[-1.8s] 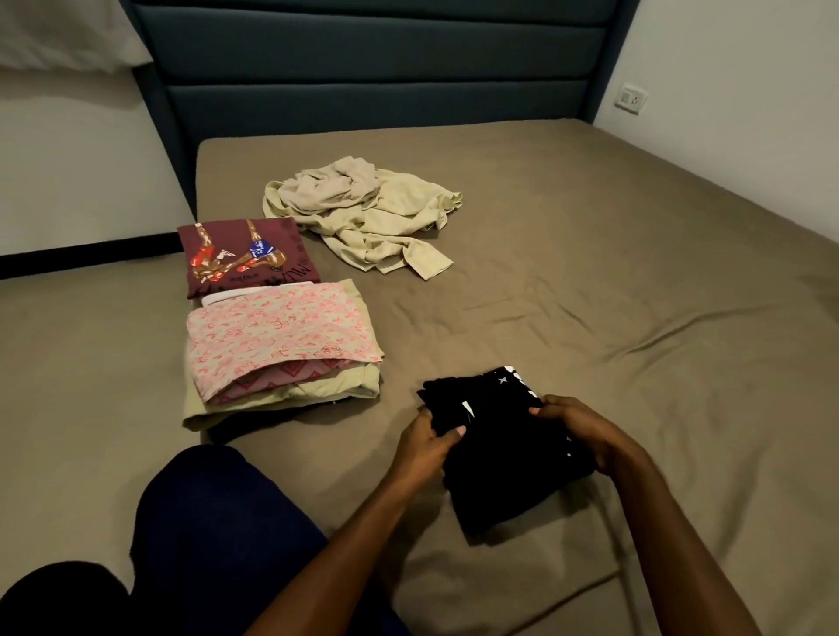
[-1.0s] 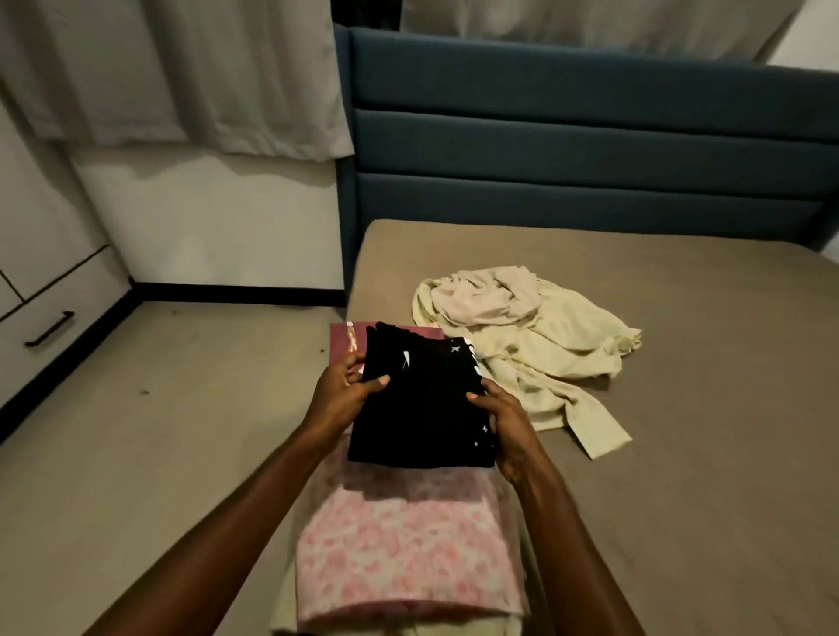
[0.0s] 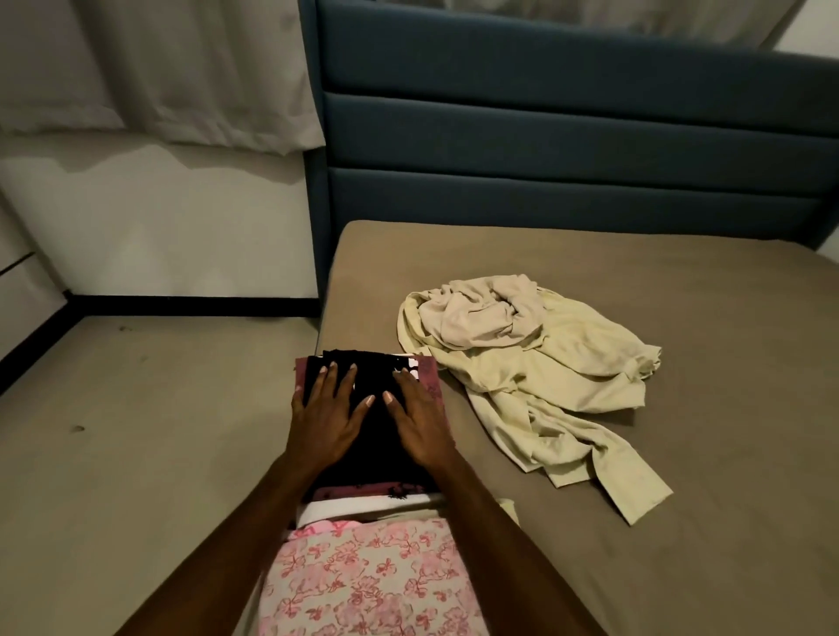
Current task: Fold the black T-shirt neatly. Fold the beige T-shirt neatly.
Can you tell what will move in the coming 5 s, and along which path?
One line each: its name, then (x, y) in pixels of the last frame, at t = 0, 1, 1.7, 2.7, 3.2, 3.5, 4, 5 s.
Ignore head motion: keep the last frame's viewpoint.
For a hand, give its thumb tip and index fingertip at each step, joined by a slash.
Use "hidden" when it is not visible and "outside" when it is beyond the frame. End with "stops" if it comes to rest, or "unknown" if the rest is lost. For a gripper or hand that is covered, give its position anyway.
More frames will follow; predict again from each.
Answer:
beige T-shirt: (481, 311) (569, 433) outside outside outside hidden hidden hidden
left hand: (370, 395)/(351, 365) (508, 371)/(481, 362) (694, 556)/(689, 583) outside outside unknown
right hand: (389, 392)/(395, 372) (639, 440)/(604, 415) outside unknown

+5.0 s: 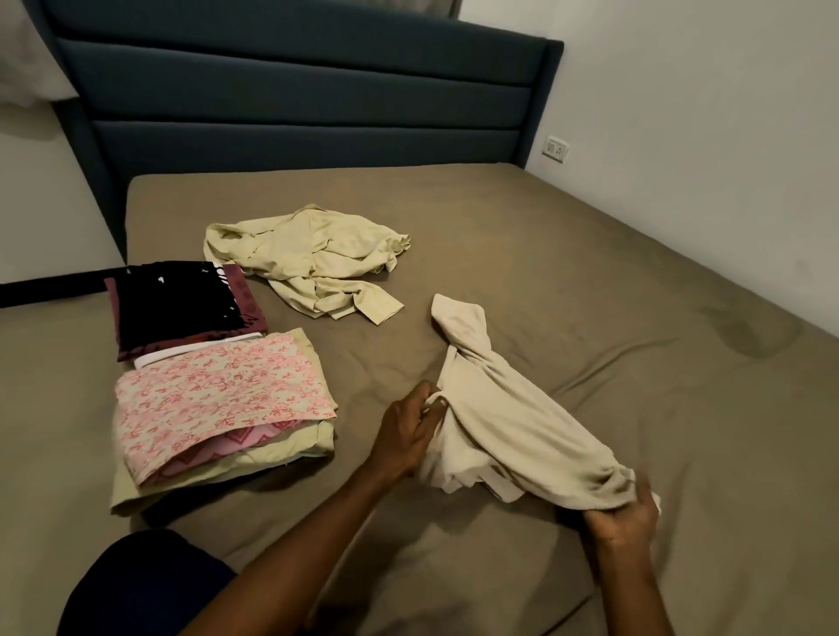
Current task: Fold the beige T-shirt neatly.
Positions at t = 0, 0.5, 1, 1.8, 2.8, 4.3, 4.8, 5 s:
beige T-shirt: hidden (481, 318) (601, 302) (503, 438) (525, 352) (486, 394) stops

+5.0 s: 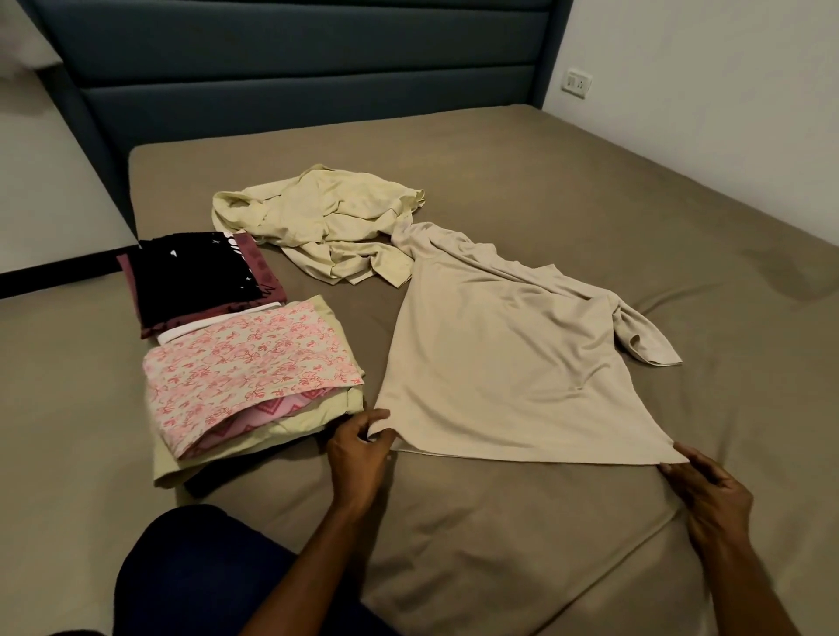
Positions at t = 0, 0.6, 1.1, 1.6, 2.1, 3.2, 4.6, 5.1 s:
beige T-shirt: (514, 354) (507, 345) (504, 344) (516, 317) (510, 310) (602, 273) (539, 371) (615, 131)
left hand: (386, 436)/(390, 414) (365, 418)/(369, 409) (362, 417)/(361, 405) (385, 344)/(390, 334) (375, 325)/(393, 323) (414, 284)/(448, 279) (415, 477)/(421, 488) outside
right hand: (666, 470)/(680, 450) (660, 463)/(676, 450) (700, 462)/(702, 456) (736, 417)/(732, 399) (699, 380)/(688, 361) outside (758, 495)/(740, 482) outside

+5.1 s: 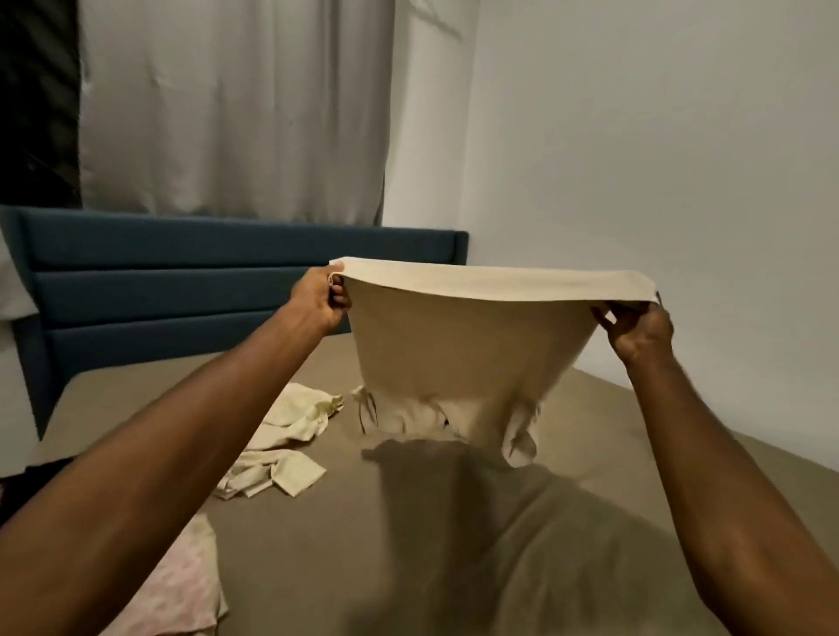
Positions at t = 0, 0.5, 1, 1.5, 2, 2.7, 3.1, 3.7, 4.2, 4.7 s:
beige T-shirt: (472, 348) (497, 471) outside outside outside (454, 632) (454, 616) (446, 597) (460, 593) (463, 562)
left hand: (347, 272)/(347, 273) (273, 547)/(264, 554) outside outside (316, 536)/(304, 553) (302, 481)/(293, 495) (345, 470)/(328, 481) (336, 478)/(328, 477) (324, 475)/(321, 477) (324, 472)/(307, 475)
right hand: (639, 296)/(633, 281) (712, 519)/(705, 505) outside outside (584, 567)/(587, 560) (562, 513)/(566, 503) (537, 485)/(543, 491) (486, 457)/(495, 460) (467, 463)/(470, 458) (294, 544)/(299, 528)

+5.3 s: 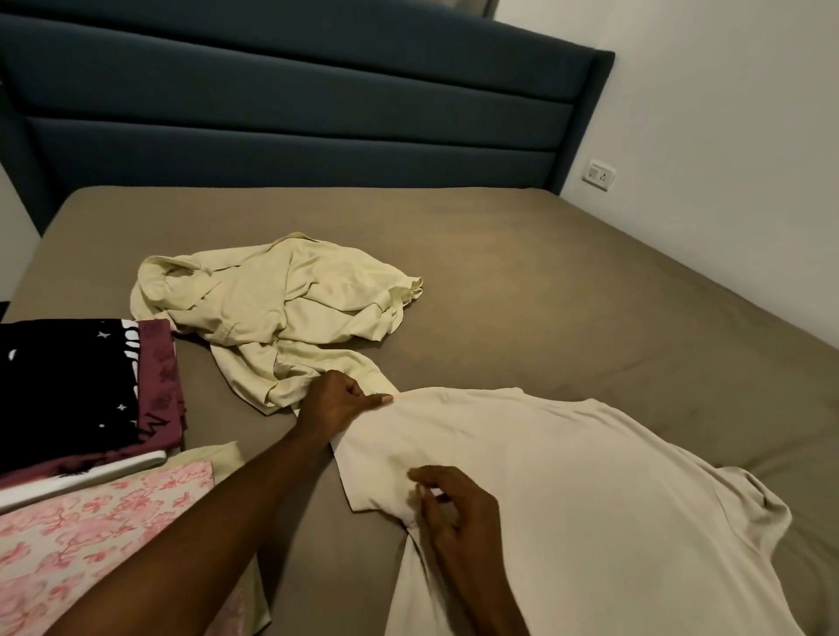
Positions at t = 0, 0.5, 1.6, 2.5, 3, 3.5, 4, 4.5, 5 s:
beige T-shirt: (583, 538) (575, 610) (621, 577) (648, 565) (658, 561) (666, 572) (680, 573) (643, 587) outside
left hand: (391, 399)/(348, 411) (397, 418)/(401, 403) (781, 478)/(726, 486) (797, 520)/(775, 506) (809, 508)/(794, 513) (822, 517)/(813, 514) (822, 498)/(795, 484) (731, 517)/(712, 480) outside/(562, 590)
right hand: (424, 484)/(412, 474) (648, 552)/(640, 527) (794, 535)/(817, 526) (807, 525)/(809, 535) (795, 546)/(784, 531) (787, 565)/(785, 531) (817, 558)/(834, 559) (766, 526)/(787, 509) (794, 517)/(793, 522)

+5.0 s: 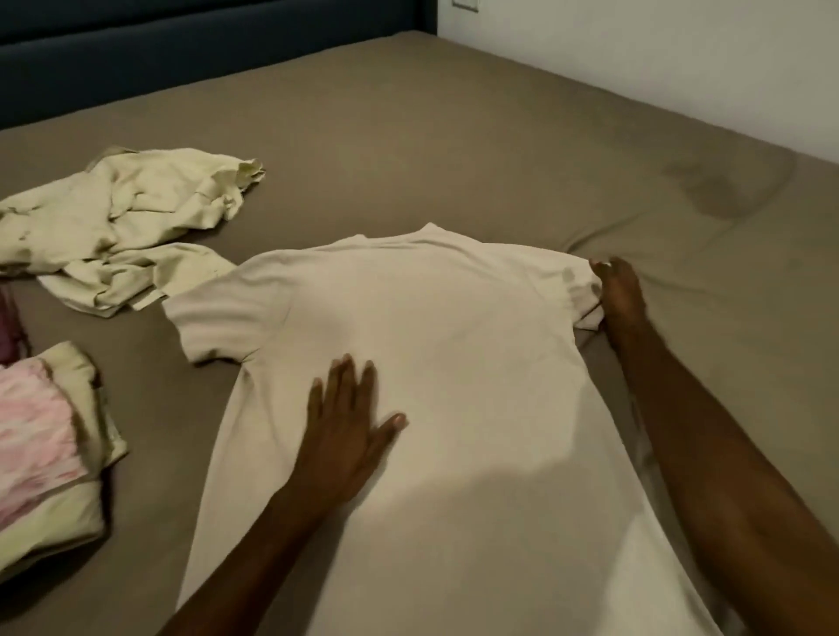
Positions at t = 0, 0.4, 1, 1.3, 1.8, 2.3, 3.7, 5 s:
beige T-shirt: (433, 452) (398, 510) (398, 510) (398, 510) (377, 484) (389, 476) (460, 487) (461, 506)
left hand: (397, 416)/(368, 367) (228, 596)/(200, 534) outside/(220, 613) outside outside outside outside outside
right hand: (578, 264)/(596, 274) (530, 481)/(586, 447) (597, 605)/(688, 600) (315, 576)/(390, 504) (210, 388)/(208, 333) (216, 332)/(223, 333) (381, 509)/(415, 484) (430, 545)/(450, 526)

